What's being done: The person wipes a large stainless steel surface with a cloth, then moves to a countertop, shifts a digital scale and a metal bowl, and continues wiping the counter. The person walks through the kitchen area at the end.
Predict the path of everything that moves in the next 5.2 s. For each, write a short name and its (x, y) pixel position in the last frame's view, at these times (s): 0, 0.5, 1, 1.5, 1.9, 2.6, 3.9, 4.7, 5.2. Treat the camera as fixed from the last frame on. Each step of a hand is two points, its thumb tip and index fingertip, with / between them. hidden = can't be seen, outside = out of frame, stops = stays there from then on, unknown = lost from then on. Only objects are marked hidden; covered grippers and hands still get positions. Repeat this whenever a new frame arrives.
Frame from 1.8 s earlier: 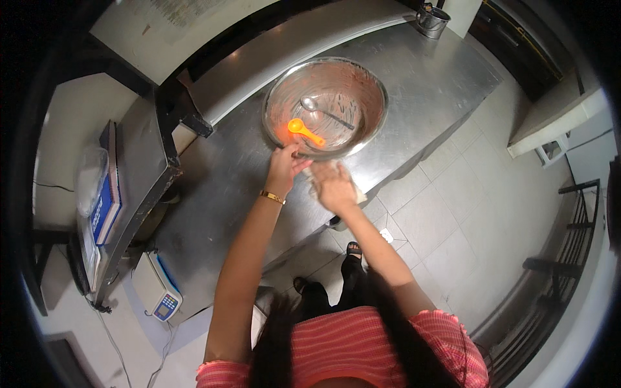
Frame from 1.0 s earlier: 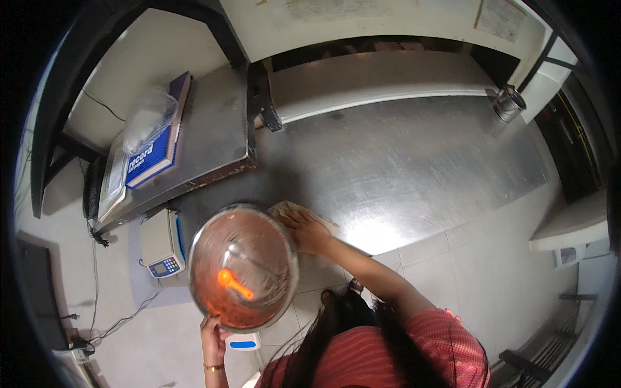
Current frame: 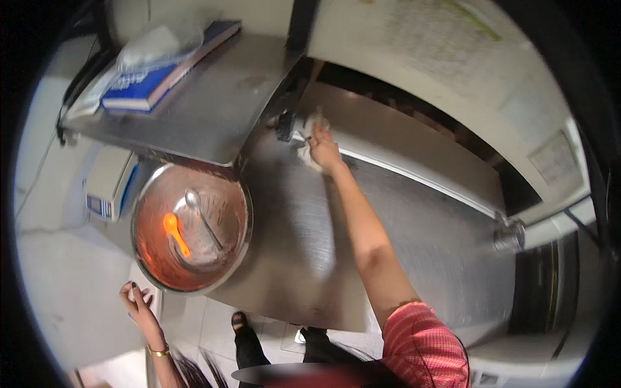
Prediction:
white wiping cloth: (311, 142) (392, 152) (453, 239) (509, 287) (507, 260) (472, 183) (460, 175) (376, 154) (405, 169)
steel pitcher holding a phone: (508, 238) (508, 238) (508, 238) (508, 238) (506, 234) (492, 232) (321, 366) (313, 370) (311, 371)
left hand: (140, 288)/(137, 282) (255, 284)/(246, 275) (244, 266)/(239, 261) (407, 261)/(404, 257) (496, 227)/(486, 230) (462, 228)/(457, 235) outside outside outside
right hand: (316, 135)/(322, 121) (388, 147)/(396, 139) (467, 235)/(469, 227) (518, 286)/(521, 278) (516, 258)/(517, 250) (468, 182)/(472, 176) (456, 166)/(458, 161) (381, 166)/(373, 152) (423, 172)/(415, 159)

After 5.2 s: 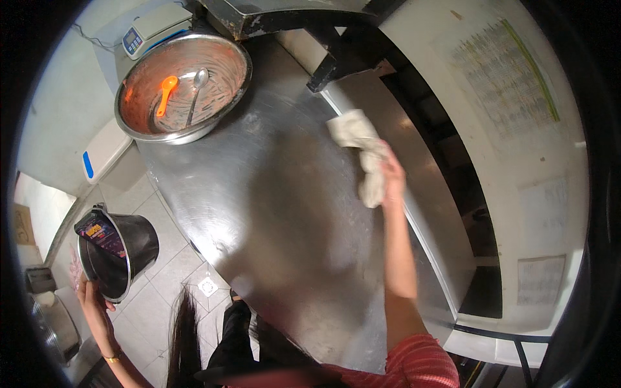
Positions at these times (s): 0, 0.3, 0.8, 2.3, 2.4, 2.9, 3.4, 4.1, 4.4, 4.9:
large steel mixing bowl with spoons: (183, 87) (183, 87) (183, 87) (183, 87) (183, 87) (183, 87) (183, 87) (183, 87) (190, 88) (108, 74)
white wiping cloth: (362, 151) (427, 204) (350, 109) (189, 181) (231, 169) (288, 88) (271, 178) (264, 173) (218, 127) (167, 72)
steel pitcher holding a phone: (115, 252) (106, 255) (98, 277) (116, 238) (136, 214) (234, 156) (274, 122) (239, 61) stops
left hand: (88, 277)/(93, 269) (85, 288)/(91, 286) (81, 310)/(85, 303) (94, 248)/(97, 252) (106, 225)/(110, 230) (198, 163)/(200, 170) (242, 124)/(240, 134) (156, 98)/(144, 100) (151, 102)/(154, 108) (67, 99)/(72, 98)
right hand: (381, 165)/(380, 150) (435, 188)/(436, 184) (353, 104)/(351, 94) (207, 196)/(199, 176) (235, 191)/(234, 170) (272, 100)/(277, 88) (278, 198)/(268, 177) (261, 206)/(258, 180) (238, 147)/(242, 128) (149, 94)/(159, 78)

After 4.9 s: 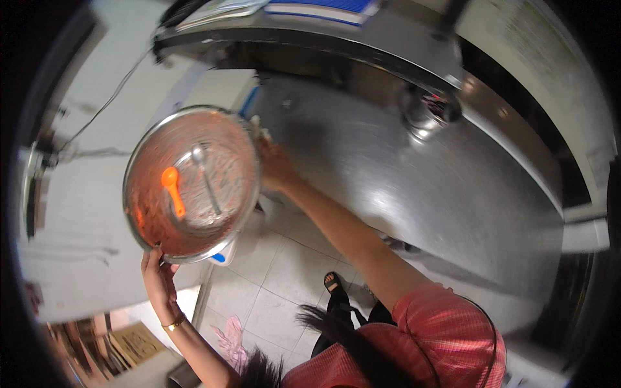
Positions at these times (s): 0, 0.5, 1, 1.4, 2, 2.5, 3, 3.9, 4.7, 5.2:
large steel mixing bowl with spoons: (193, 184) (218, 172) (238, 173) (238, 163) (236, 162) (182, 308) (170, 284) (254, 165) stops
white wiping cloth: (258, 133) (496, 229) (360, 172) (496, 198) (483, 160) (321, 105) (316, 164) (399, 231) (539, 188) (431, 192)
left hand: (154, 247)/(158, 239) (172, 219)/(178, 217) (190, 225)/(199, 223) (231, 270)/(241, 276) (216, 224)/(231, 219) (186, 358)/(189, 352) (169, 337)/(172, 331) (212, 241)/(213, 241) (394, 245)/(387, 242) (391, 242)/(384, 239)
right hand: (253, 168)/(251, 145) (476, 236)/(491, 222) (368, 211)/(370, 184) (468, 212)/(479, 196) (463, 181)/(470, 163) (320, 133)/(319, 111) (316, 196)/(316, 171) (412, 258)/(413, 235) (535, 189)/(541, 179) (447, 211)/(454, 189)

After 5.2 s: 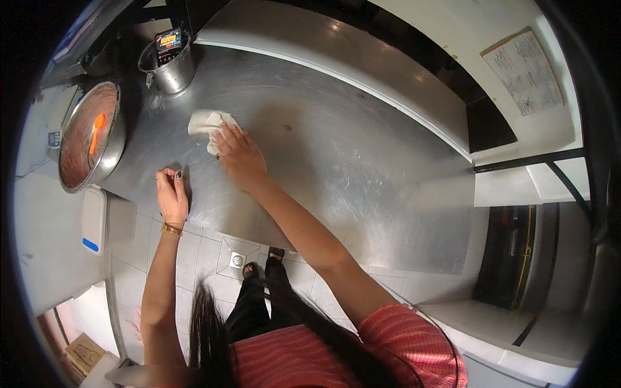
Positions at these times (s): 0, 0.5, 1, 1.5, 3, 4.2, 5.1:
white wiping cloth: (213, 129) (359, 129) (429, 199) (367, 184) (434, 238) (466, 250) (451, 217)
left hand: (175, 176)/(170, 175) (182, 175)/(176, 173) (181, 176)/(176, 174) (174, 173)/(170, 171) (183, 163)/(179, 162) (270, 203)/(265, 194) (282, 205)/(271, 191)
right hand: (237, 144)/(241, 122) (338, 154)/(351, 136) (410, 191)/(424, 184) (351, 206)/(366, 190) (417, 246)/(428, 238) (470, 254)/(468, 255) (435, 220)/(442, 210)

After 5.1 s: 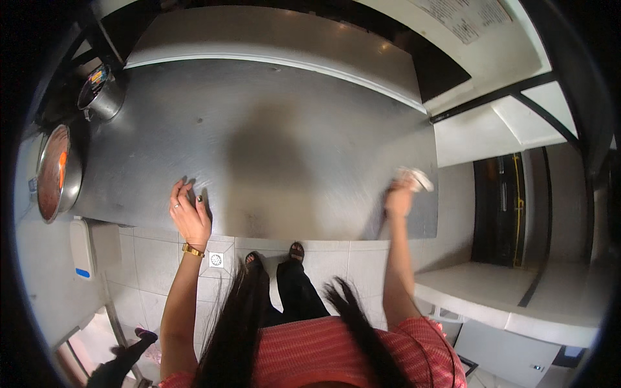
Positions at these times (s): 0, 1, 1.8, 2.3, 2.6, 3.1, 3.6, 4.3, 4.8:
white wiping cloth: (413, 180) (432, 152) (434, 150) (446, 253) (433, 202) (338, 172) (365, 102) (429, 159) (332, 85)
left hand: (200, 196)/(189, 184) (187, 203)/(175, 192) (183, 198)/(172, 186) (189, 192)/(181, 182) (197, 192)/(186, 181) (258, 196)/(240, 183) (255, 197)/(234, 183) (235, 200)/(217, 186) (230, 205)/(212, 193)
right hand: (394, 186)/(402, 173) (427, 152)/(434, 146) (428, 155)/(434, 146) (446, 251)/(447, 245) (416, 210)/(425, 197) (332, 196)/(332, 179) (349, 119)/(355, 103) (414, 164)/(422, 154) (338, 101)/(337, 90)

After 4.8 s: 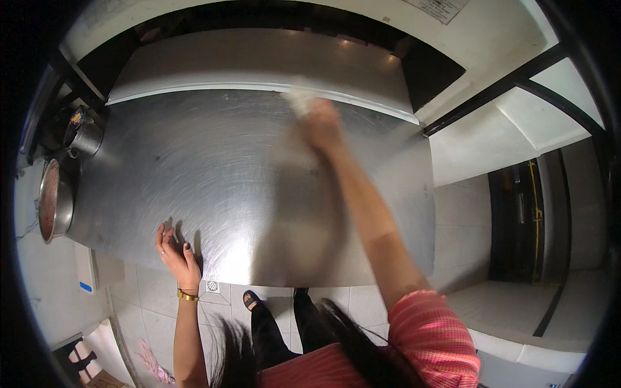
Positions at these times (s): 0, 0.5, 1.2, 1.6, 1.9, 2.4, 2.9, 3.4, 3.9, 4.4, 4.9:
large steel mixing bowl with spoons: (55, 201) (55, 201) (55, 201) (55, 201) (55, 201) (55, 201) (55, 201) (55, 201) (55, 201) (54, 200) (33, 242)
white wiping cloth: (304, 103) (431, 203) (415, 232) (235, 165) (200, 206) (420, 258) (151, 215) (267, 237) (164, 220) (93, 210) (84, 202)
left hand: (186, 241)/(172, 228) (188, 237)/(176, 224) (175, 299)/(165, 288) (172, 329)/(166, 323) (161, 312)/(153, 304) (168, 341)/(163, 337) (189, 356)/(185, 354) (217, 369)/(216, 369) (146, 318)/(146, 315) (53, 225)/(62, 222) (43, 282)/(46, 280)
right hand: (311, 121)/(311, 108) (425, 218)/(434, 208) (434, 242)/(447, 231) (238, 200)/(242, 177) (218, 235)/(222, 211) (406, 260)/(421, 251) (156, 257)/(153, 225) (298, 285)/(264, 241) (182, 258)/(161, 229) (106, 236)/(94, 215) (95, 229)/(85, 213)

